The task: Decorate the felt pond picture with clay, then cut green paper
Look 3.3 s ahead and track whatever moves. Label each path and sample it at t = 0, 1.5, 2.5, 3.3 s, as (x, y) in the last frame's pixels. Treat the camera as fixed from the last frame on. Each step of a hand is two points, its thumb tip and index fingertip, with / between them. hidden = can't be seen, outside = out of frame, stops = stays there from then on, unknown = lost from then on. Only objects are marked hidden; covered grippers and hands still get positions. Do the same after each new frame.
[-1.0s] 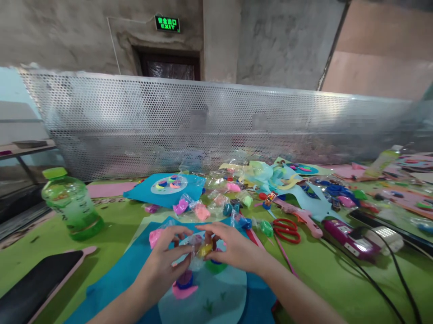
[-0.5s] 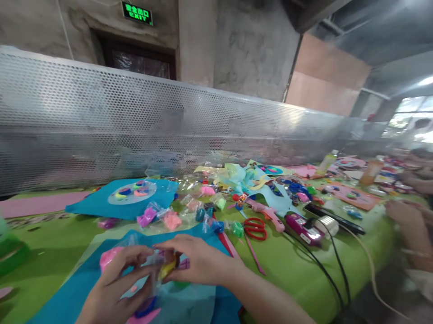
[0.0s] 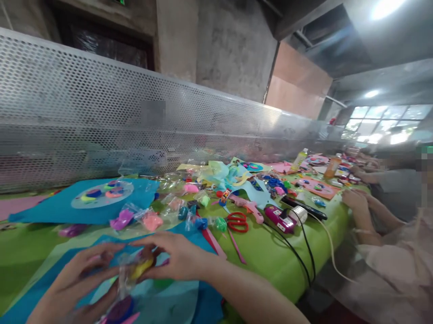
small plastic bag of yellow clay: (141, 268) (219, 215) hidden hidden
left hand: (113, 271)/(122, 264) (119, 251)/(117, 241) (116, 247)/(118, 237) (113, 248)/(121, 239)
right hand: (139, 283)/(131, 244) (217, 201)/(220, 195) (212, 197)/(214, 192) (208, 198)/(210, 192)

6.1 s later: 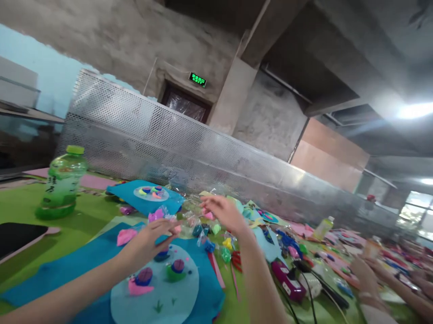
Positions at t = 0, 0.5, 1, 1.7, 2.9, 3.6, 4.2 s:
small plastic bag of pink clay: (126, 237) (126, 237) (126, 237) (126, 237) (154, 228) (168, 243) (163, 238)
left hand: (175, 234)/(185, 223) (175, 239)/(184, 233) (179, 248)/(188, 237) (182, 253)/(193, 243) (163, 235)/(169, 223) (170, 247)/(178, 231) (167, 239)/(175, 222)

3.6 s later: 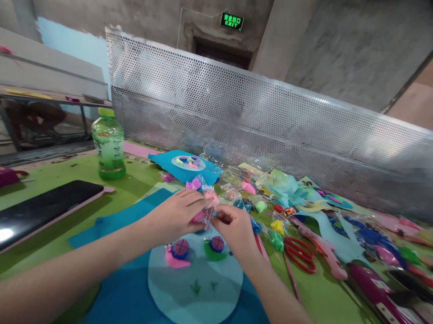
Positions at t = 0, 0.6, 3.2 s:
small plastic bag of pink clay: (201, 216) (196, 209) (186, 194)
left hand: (203, 222)/(212, 204) (199, 212)/(208, 193) (205, 222)/(207, 218)
right hand: (210, 218)/(206, 217) (219, 206)/(219, 209) (220, 208)/(220, 206)

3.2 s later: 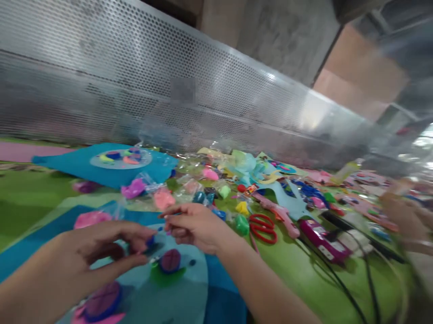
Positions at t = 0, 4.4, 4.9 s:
right hand: (165, 219)/(164, 217) (154, 258)/(158, 253) (151, 246)/(148, 240)

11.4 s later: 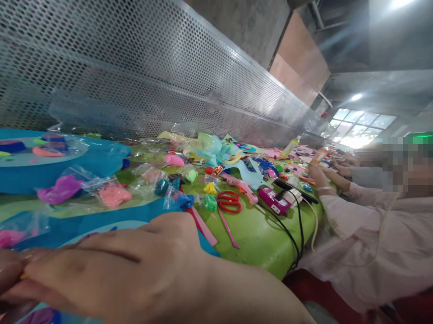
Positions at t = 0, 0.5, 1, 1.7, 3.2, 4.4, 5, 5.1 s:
small plastic bag of pink clay: (10, 238) (10, 238) (10, 238) (10, 238) (10, 238) (4, 236) (52, 255) (53, 264)
tiny pink and yellow clay piece: hidden (18, 282) (11, 286) (8, 291) (35, 265) hidden hidden hidden

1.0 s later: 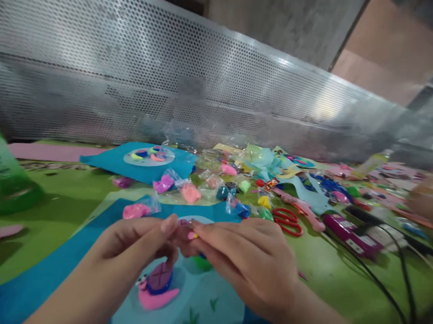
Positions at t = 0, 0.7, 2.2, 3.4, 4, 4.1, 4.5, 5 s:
small plastic bag of pink clay: (137, 211) (137, 211) (137, 211) (142, 205) (176, 226) (177, 232) (171, 221) (179, 241)
left hand: (173, 223)/(181, 254) (181, 226)/(192, 253) (176, 216)/(185, 245) (152, 213)/(154, 195) (179, 237)/(193, 203) (182, 246)/(200, 211) (176, 227)/(186, 196) (193, 263)/(196, 217)
right hand: (199, 241)/(194, 232) (202, 240)/(195, 237) (201, 236)/(195, 225) (254, 255)/(247, 256) (250, 259)/(232, 245) (230, 251)/(211, 242) (198, 219)/(188, 219) (200, 240)/(194, 243)

